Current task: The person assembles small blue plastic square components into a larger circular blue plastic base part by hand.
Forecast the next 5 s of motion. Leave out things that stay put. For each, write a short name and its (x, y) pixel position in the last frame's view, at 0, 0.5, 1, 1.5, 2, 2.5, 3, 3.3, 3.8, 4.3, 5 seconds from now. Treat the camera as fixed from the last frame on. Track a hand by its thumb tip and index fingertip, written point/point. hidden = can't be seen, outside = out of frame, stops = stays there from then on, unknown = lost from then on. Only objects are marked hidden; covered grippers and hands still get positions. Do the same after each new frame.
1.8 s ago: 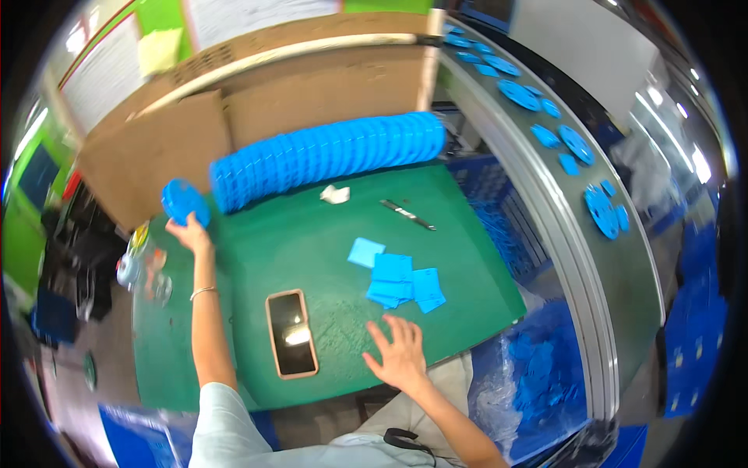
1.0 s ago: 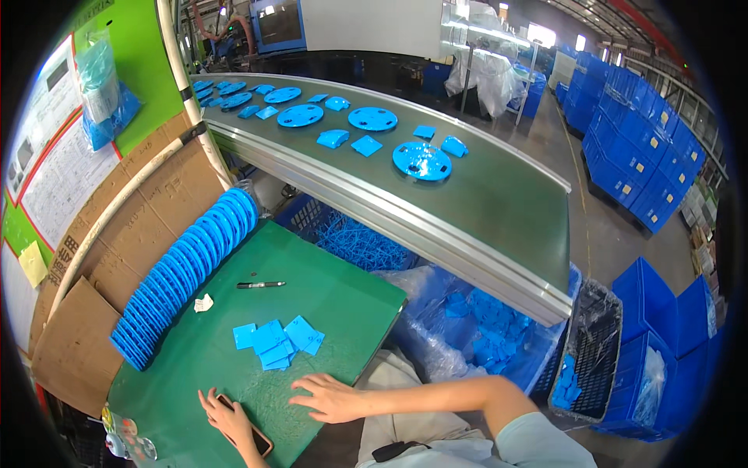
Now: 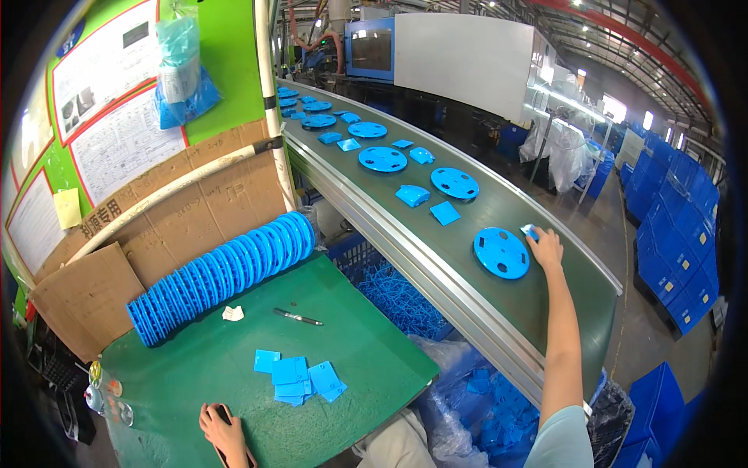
small blue plastic housing: (529, 232) (480, 464) outside outside (404, 462) (432, 467) outside outside hidden hidden hidden
blue square cover plate: (504, 307) (480, 462) outside outside (412, 466) outside outside outside hidden hidden hidden
left hand: (229, 422)/(215, 410) (365, 444)/(363, 422) outside outside/(411, 463) outside/(408, 445) outside/(430, 457) outside/(458, 467) (467, 465)/(471, 461) (397, 419)/(403, 412) (405, 412)/(391, 387) (402, 407)/(402, 392)
right hand: (529, 239)/(534, 230) (498, 453)/(481, 421) outside outside/(438, 456) outside/(417, 454) (446, 461)/(445, 456) (464, 467)/(461, 465) (481, 464)/(477, 462) (551, 455)/(557, 449) (501, 411)/(503, 410) (492, 414)/(492, 412)

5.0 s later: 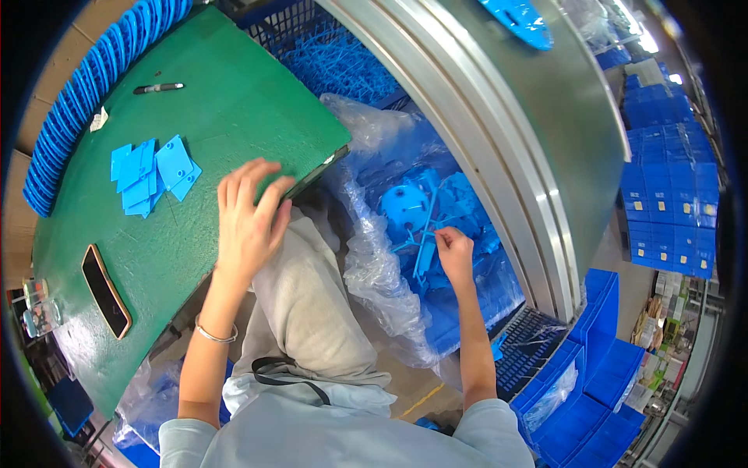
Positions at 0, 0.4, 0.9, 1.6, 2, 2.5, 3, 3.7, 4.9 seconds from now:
blue branched plastic sprue: (425, 238) (418, 269) (227, 95) hidden hidden hidden hidden hidden hidden
blue disc with holes: (517, 19) (517, 19) (517, 19) (517, 19) (517, 19) (534, 15) outside (480, 217) (167, 303)
blue disc with holes: outside outside outside outside outside outside outside (614, 349) (161, 317)
left hand: (287, 205)/(285, 177) (318, 295)/(327, 277) (183, 290)/(189, 284) (210, 267)/(210, 258) (234, 235)/(234, 221) (253, 237)/(255, 221) (255, 240)/(256, 227) (347, 350)/(334, 192) (131, 280)/(164, 274)
right hand: (437, 235)/(437, 232) (438, 264)/(432, 261) (250, 77)/(251, 80) (376, 276)/(370, 265) outside (503, 15)/outside outside (569, 81)/(541, 98) (229, 241)/(218, 262)

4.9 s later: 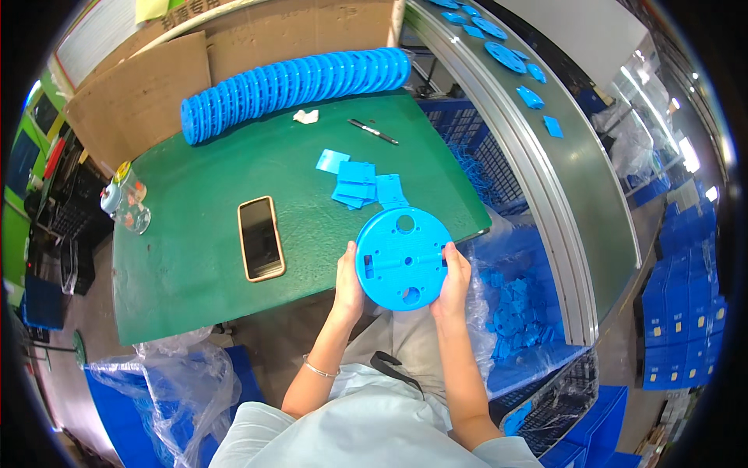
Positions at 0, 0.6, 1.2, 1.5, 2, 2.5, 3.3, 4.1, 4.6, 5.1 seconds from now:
blue disc with holes: (404, 259) (273, 219) (181, 128) stops
blue disc with holes: (404, 262) (277, 221) (187, 127) stops
blue disc with holes: hidden hidden hidden hidden hidden (453, 306) (491, 325) (505, 291) (510, 291) (449, 298)
blue disc with holes: hidden hidden hidden hidden hidden (501, 320) hidden (509, 293) (514, 297) (465, 307)
left hand: (344, 239)/(372, 250) (263, 224)/(266, 217) (182, 124)/(170, 129) (183, 122)/(176, 120) (375, 233)/(383, 202) (392, 268)/(403, 235) (391, 267)/(400, 233) (394, 268)/(406, 234) (471, 273)/(469, 255) (416, 273)/(431, 287)
right hand: (450, 245)/(434, 254) (361, 213)/(362, 200) (307, 255)/(314, 226) (304, 247)/(313, 221) (372, 301)/(377, 292) (469, 316)/(473, 315) (499, 332)/(501, 335) (501, 296)/(506, 296) (529, 298)/(525, 297) (497, 288)/(487, 283)

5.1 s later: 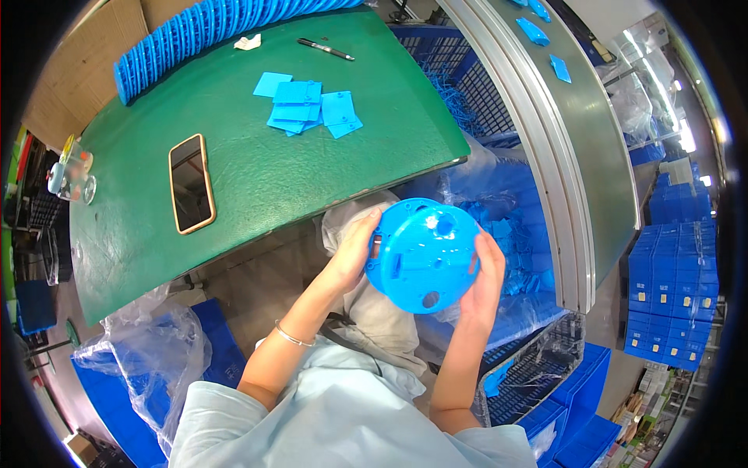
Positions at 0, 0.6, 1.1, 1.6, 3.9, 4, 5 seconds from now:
blue disc with holes: (407, 246) (363, 228) (305, 199) (118, 138) (122, 84) stops
blue disc with holes: (430, 259) (367, 225) (308, 196) (106, 129) (118, 86) stops
small blue plastic housing: (533, 32) (533, 32) (533, 32) (533, 32) (443, 284) (447, 290) (429, 298)
blue square cover plate: (560, 69) (560, 69) (560, 69) (560, 69) (451, 287) (454, 293) (432, 303)
left hand: (372, 210)/(393, 228) (328, 207)/(338, 194) (280, 190)/(289, 174) (91, 146)/(88, 147) (447, 284)/(454, 271) (450, 289)/(457, 275) (418, 280)/(433, 295)
right hand: (478, 233)/(466, 225) (409, 203)/(409, 189) (320, 232)/(290, 174) (251, 200)/(254, 166) (419, 305)/(459, 257) (422, 308)/(465, 261) (413, 326)/(438, 290)

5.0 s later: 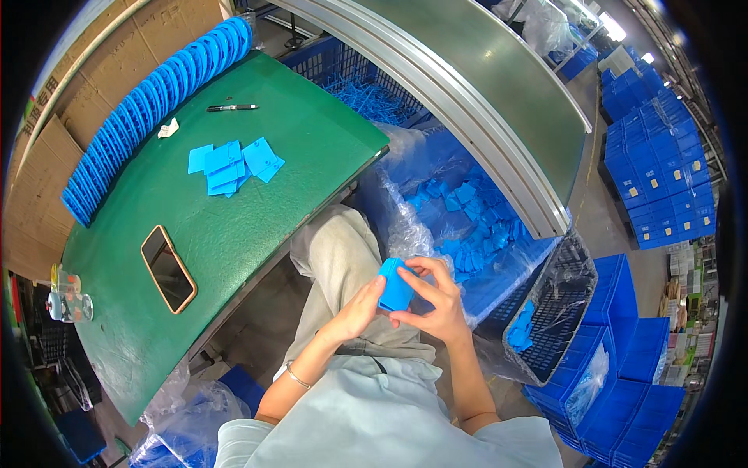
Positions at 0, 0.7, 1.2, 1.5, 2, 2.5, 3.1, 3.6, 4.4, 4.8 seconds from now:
small blue plastic housing: (394, 284) (388, 284) (408, 286) (431, 287) (470, 293) (540, 325) hidden hidden hidden hidden
blue square cover plate: (401, 288) (392, 291) (407, 295) (429, 295) (465, 302) (540, 328) hidden hidden hidden hidden
left hand: (376, 273)/(403, 280) (388, 301)/(399, 296) (400, 304)/(404, 302) (416, 301)/(414, 304) (445, 311)/(441, 309) (516, 400)/(534, 410) (512, 277)/(536, 235) (394, 268)/(399, 253) (382, 256)/(380, 253) (382, 268)/(384, 255)
right hand: (393, 315)/(397, 274) (398, 285)/(398, 278) (410, 288)/(408, 285) (427, 292)/(422, 287) (452, 305)/(437, 296) (535, 330)/(540, 329) (461, 267)/(471, 254) (448, 268)/(465, 257) stops

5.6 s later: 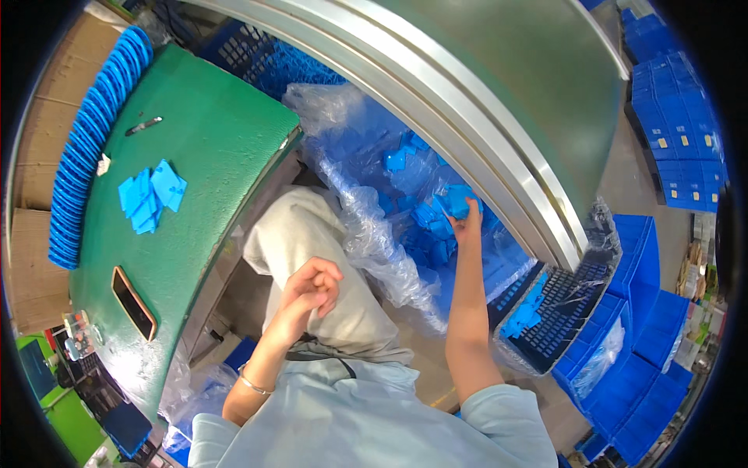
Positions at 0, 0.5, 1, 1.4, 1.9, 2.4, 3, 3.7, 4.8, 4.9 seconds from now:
small blue plastic housing: (457, 200) (259, 207) (93, 240) stops
small blue plastic housing: hidden (226, 190) (185, 206) (160, 218) (140, 228) (127, 231) (194, 268) (211, 263) (325, 282) (349, 288)
small blue plastic housing: hidden (204, 307) (125, 286) (117, 294) stops
small blue plastic housing: hidden hidden (131, 245) (132, 251) (132, 251) (132, 251) (132, 251) (132, 251) (126, 232) (132, 226)
blue square cover plate: hidden hidden hidden (128, 236) (117, 230) (98, 235) stops
blue square cover plate: hidden hidden hidden (152, 210) (180, 210) (203, 238) (206, 269) (204, 275) (309, 285) (335, 289)
left hand: (323, 296)/(334, 277) (183, 281)/(180, 253) (116, 248)/(121, 238) (142, 238)/(124, 227) (112, 230)/(110, 229) (126, 233)/(118, 240) (156, 279)/(166, 257) (196, 285)/(197, 242) (143, 223)/(133, 211) (149, 218)/(138, 207)
right hand: (463, 199)/(467, 190) (231, 266)/(227, 206) (157, 269)/(123, 260) (164, 214)/(140, 199) (187, 204)/(177, 203) (210, 221)/(204, 228) (211, 297)/(200, 250) (219, 301)/(183, 268) (316, 283)/(315, 269) (346, 285)/(343, 275)

